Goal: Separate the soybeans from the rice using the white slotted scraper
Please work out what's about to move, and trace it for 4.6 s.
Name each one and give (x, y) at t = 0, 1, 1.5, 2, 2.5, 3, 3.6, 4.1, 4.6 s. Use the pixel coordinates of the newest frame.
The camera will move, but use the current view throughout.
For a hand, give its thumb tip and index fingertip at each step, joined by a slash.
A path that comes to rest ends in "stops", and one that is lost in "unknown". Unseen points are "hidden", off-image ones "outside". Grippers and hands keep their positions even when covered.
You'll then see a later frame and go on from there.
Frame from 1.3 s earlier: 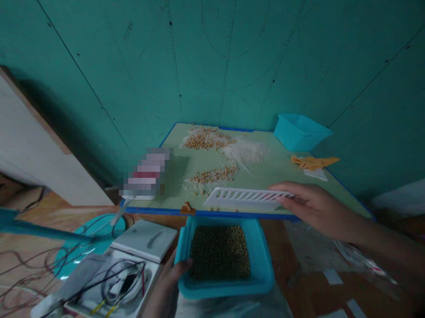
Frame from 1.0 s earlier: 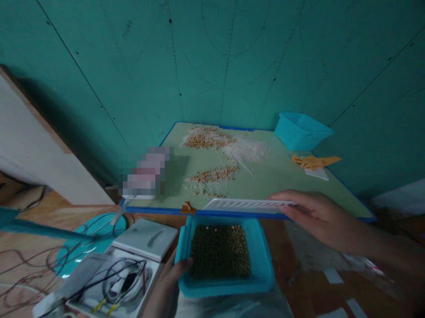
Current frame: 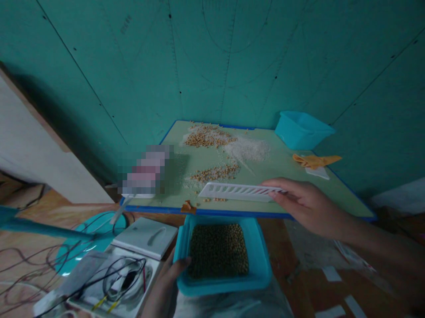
white slotted scraper: (240, 192) (240, 204) (240, 207) (234, 200) (231, 183) (237, 194) (232, 199) (264, 190) (270, 200)
teal tub of soybeans: (222, 254) (220, 253) (219, 253) (212, 252) (212, 252) (213, 252) (213, 252) (215, 251) (221, 251)
left hand: (188, 253)/(190, 232) (186, 254)/(187, 231) (186, 253)/(189, 232) (179, 254)/(181, 235) (177, 256)/(180, 237) (179, 255)/(182, 237) (178, 256)/(183, 239) (182, 254)/(184, 232) (189, 250)/(191, 230)
right hand: (270, 192)/(253, 191) (274, 202)/(256, 201) (276, 204)/(258, 206) (268, 195)/(250, 195) (257, 181)/(241, 178) (268, 192)/(249, 191) (266, 197)/(246, 198) (294, 193)/(280, 190) (302, 201)/(286, 200)

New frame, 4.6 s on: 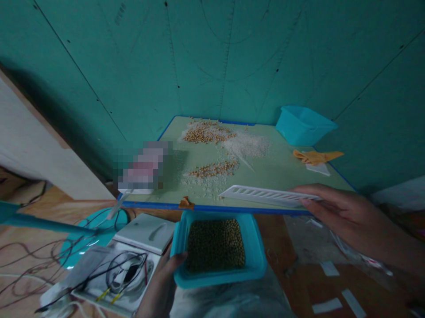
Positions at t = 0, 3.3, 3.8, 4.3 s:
white slotted scraper: (268, 196) (285, 170) (272, 158) (258, 164)
right hand: (301, 198)/(285, 196) (298, 164)/(306, 164) (286, 155)/(294, 157) (273, 160)/(280, 163)

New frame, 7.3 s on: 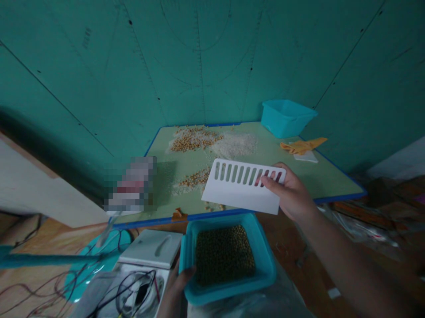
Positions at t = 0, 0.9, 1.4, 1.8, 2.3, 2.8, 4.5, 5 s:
white slotted scraper: (244, 185) (239, 196) (254, 183) (252, 188) (250, 186) (235, 191) (241, 196) (266, 177)
right hand: (260, 177)/(268, 177) (256, 185)/(263, 184) (269, 174)/(277, 173) (268, 179)/(277, 178) (265, 177)/(272, 177) (249, 180)/(257, 180) (256, 188)/(265, 187) (279, 168)/(289, 165)

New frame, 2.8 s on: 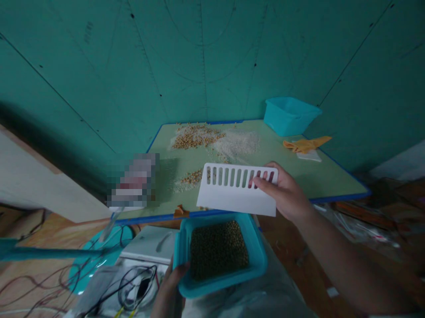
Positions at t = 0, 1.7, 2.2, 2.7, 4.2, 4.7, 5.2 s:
white slotted scraper: (238, 188) (244, 193) (269, 175) (258, 173) hidden (251, 177) (249, 182)
teal tub of soybeans: (220, 252) hidden hidden (219, 253) hidden (228, 248) (226, 250)
right hand: (253, 178)/(260, 177) (259, 186)/(268, 185) (282, 166)/(292, 163) (272, 164)/(280, 161) unknown

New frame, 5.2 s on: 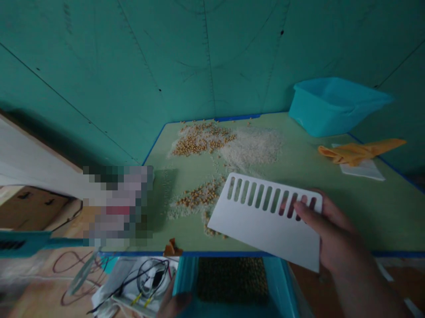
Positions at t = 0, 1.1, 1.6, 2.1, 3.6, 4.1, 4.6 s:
white slotted scraper: (267, 217) (266, 224) (264, 225) (258, 221) (253, 222) stops
teal tub of soybeans: (234, 284) hidden (222, 289) (221, 283) stops
right hand: (293, 200)/(293, 199) (290, 204)/(289, 199) (288, 205)/(288, 199) (284, 203)/(283, 203) (274, 205)/(280, 205) stops

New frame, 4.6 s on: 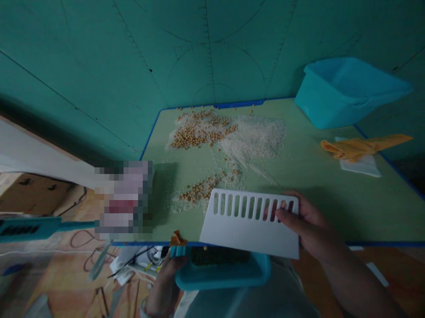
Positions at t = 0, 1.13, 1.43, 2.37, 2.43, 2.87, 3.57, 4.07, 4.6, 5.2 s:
white slotted scraper: (251, 222) (267, 222) (301, 196) (245, 192) (245, 193) (245, 203) (247, 216) (304, 179) (295, 183) (276, 206)
teal tub of soybeans: (222, 266) (224, 261) (227, 260) (224, 260) (222, 260) (221, 261) (237, 262) (238, 261) (237, 260) (232, 260)
left hand: (188, 254)/(187, 245) (190, 246)/(190, 233) (192, 245)/(192, 228) (190, 246)/(190, 234) (189, 246)/(190, 234) (188, 246)/(191, 235) (202, 247)/(201, 230) (203, 246)/(201, 229) (199, 245)/(198, 229) (197, 244)/(198, 235)
right hand: (274, 208)/(278, 206) (284, 217)/(299, 216) (317, 193)/(332, 196) (265, 180)/(278, 175) (266, 180)/(278, 176) (265, 188)/(277, 183) (269, 200)/(277, 199) (334, 174)/(347, 175) (323, 172)/(335, 169) (303, 185)/(314, 184)

